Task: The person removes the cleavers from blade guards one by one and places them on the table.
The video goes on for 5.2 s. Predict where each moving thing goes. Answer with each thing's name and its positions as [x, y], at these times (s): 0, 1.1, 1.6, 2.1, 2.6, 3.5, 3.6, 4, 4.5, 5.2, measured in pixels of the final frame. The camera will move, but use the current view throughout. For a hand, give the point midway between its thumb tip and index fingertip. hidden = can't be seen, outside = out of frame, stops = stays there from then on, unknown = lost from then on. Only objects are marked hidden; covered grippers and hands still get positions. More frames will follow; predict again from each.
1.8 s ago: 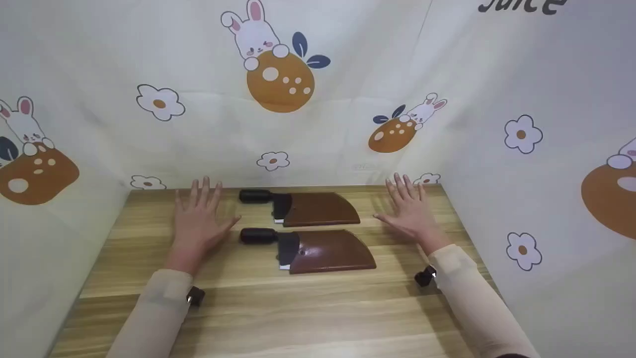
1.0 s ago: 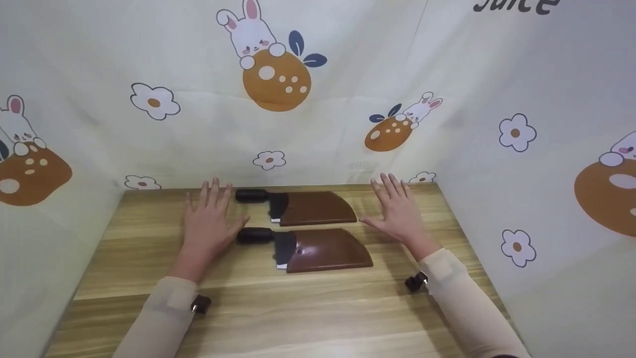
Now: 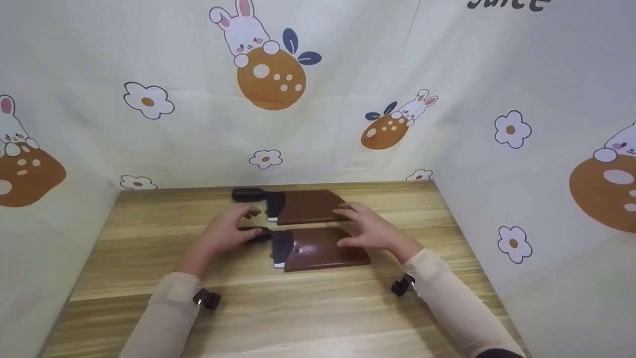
left hand: [256, 225] [267, 237] [268, 237] [270, 235] [269, 233] [268, 232] [269, 232] [268, 232] [265, 232] [263, 234]
right hand: [332, 230] [302, 255] [301, 253] [306, 251] [306, 248] [307, 246] [308, 246] [308, 246] [314, 245] [314, 246]

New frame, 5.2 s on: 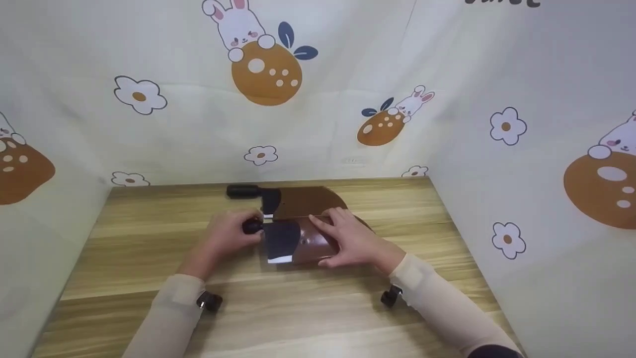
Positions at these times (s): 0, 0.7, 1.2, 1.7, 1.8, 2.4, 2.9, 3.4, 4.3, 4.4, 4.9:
black-handled cleaver: [282, 240] [278, 240] [277, 241] [277, 241] [276, 241] [270, 243] [264, 243] [260, 245] [254, 246] stops
brown leather blade guard: [323, 242] [330, 242] [331, 242] [335, 242] [335, 242] [338, 244] [339, 243] [342, 243] [353, 242] stops
left hand: [258, 231] [253, 232] [252, 232] [252, 232] [252, 232] [247, 232] [240, 234] [236, 235] [229, 235] stops
right hand: [310, 243] [317, 241] [318, 242] [322, 242] [321, 242] [324, 244] [325, 246] [331, 246] [342, 243] [344, 242] [348, 245]

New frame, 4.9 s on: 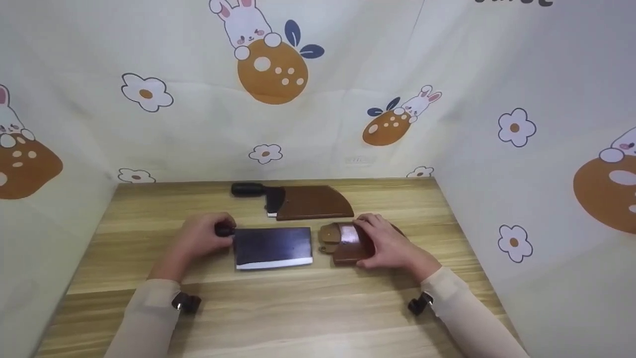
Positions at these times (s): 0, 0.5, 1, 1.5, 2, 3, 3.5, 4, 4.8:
left hand: [230, 236] [231, 236] [231, 237] [230, 238] [230, 236] [243, 208] [251, 196] [255, 193] [259, 191]
right hand: [351, 245] [352, 245] [351, 248] [350, 249] [350, 248] [338, 223] [324, 211] [309, 204] [295, 207]

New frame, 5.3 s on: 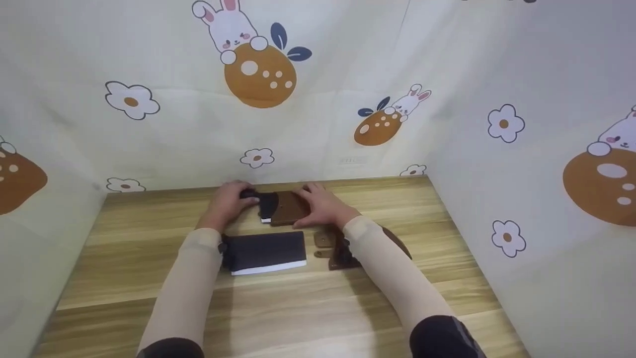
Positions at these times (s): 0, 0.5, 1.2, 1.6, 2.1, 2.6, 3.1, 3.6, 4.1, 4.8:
brown leather blade guard: [295, 208] [298, 207] [301, 201] [302, 202] [303, 202] [307, 198] [314, 202] [316, 204] stops
right hand: [289, 210] [292, 210] [294, 206] [294, 207] [295, 206] [299, 202] [305, 204] [306, 207] [308, 206] [312, 206]

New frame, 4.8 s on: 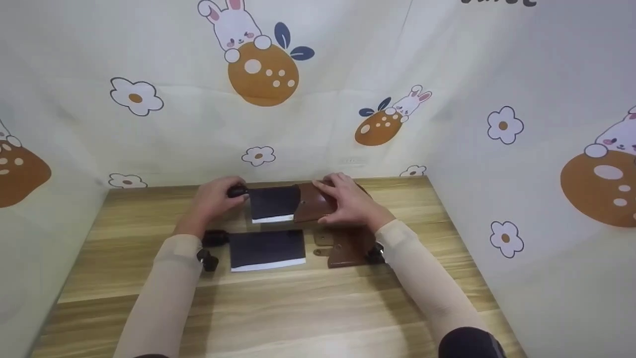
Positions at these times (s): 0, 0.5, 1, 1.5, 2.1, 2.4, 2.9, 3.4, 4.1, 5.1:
black-handled cleaver: [268, 204] [267, 203] [263, 201] [260, 203] [255, 205] [251, 205] [246, 205] [247, 206] stops
brown leather blade guard: [321, 203] [324, 203] [328, 202] [333, 201] [340, 201] [345, 200] [348, 201] [347, 203] stops
left hand: [242, 195] [241, 194] [237, 194] [232, 194] [229, 195] [224, 194] [219, 195] [221, 195] [225, 200] [224, 201]
right hand: [312, 205] [314, 205] [319, 205] [323, 204] [331, 204] [336, 202] [341, 202] [339, 205] stops

